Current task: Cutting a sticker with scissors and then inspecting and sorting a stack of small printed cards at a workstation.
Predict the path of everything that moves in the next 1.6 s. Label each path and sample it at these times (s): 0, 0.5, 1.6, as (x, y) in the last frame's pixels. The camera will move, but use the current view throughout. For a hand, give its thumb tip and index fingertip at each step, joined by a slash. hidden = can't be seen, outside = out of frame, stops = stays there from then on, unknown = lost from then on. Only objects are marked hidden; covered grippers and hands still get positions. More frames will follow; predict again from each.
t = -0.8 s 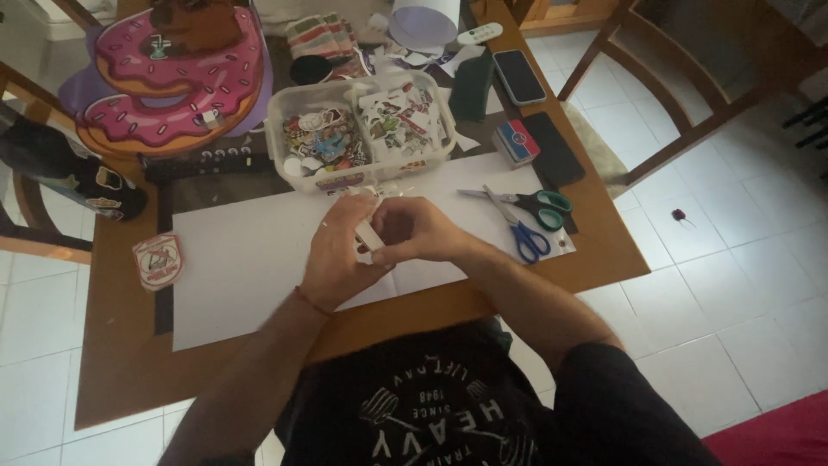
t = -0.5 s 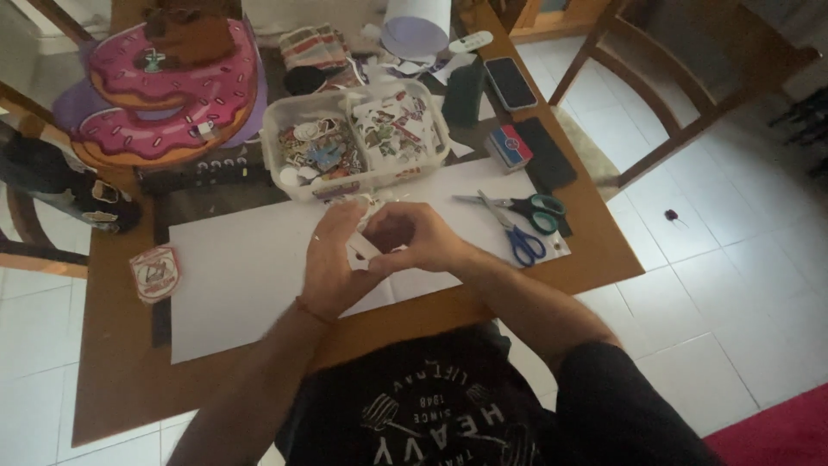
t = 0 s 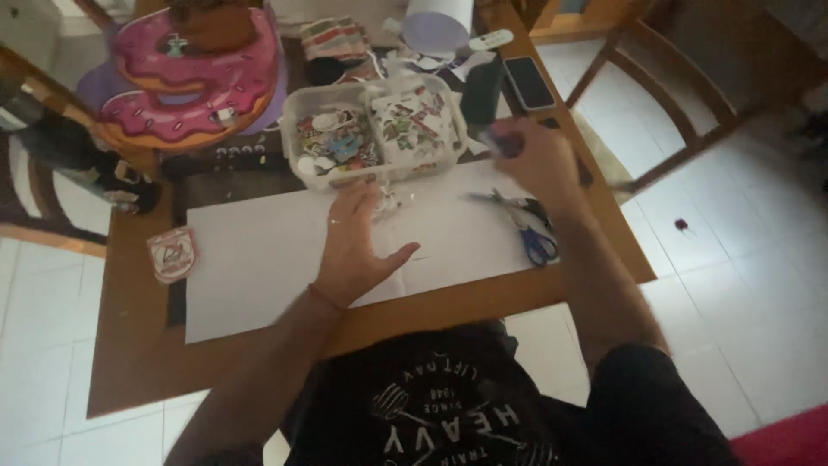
small stack of printed cards: (498, 141) (512, 132) (520, 142)
left hand: (418, 243)/(378, 192) (411, 235)/(389, 199) (411, 240)/(397, 209)
right hand: (494, 167)/(500, 136) (497, 146)/(515, 128) (434, 134)/(438, 128)

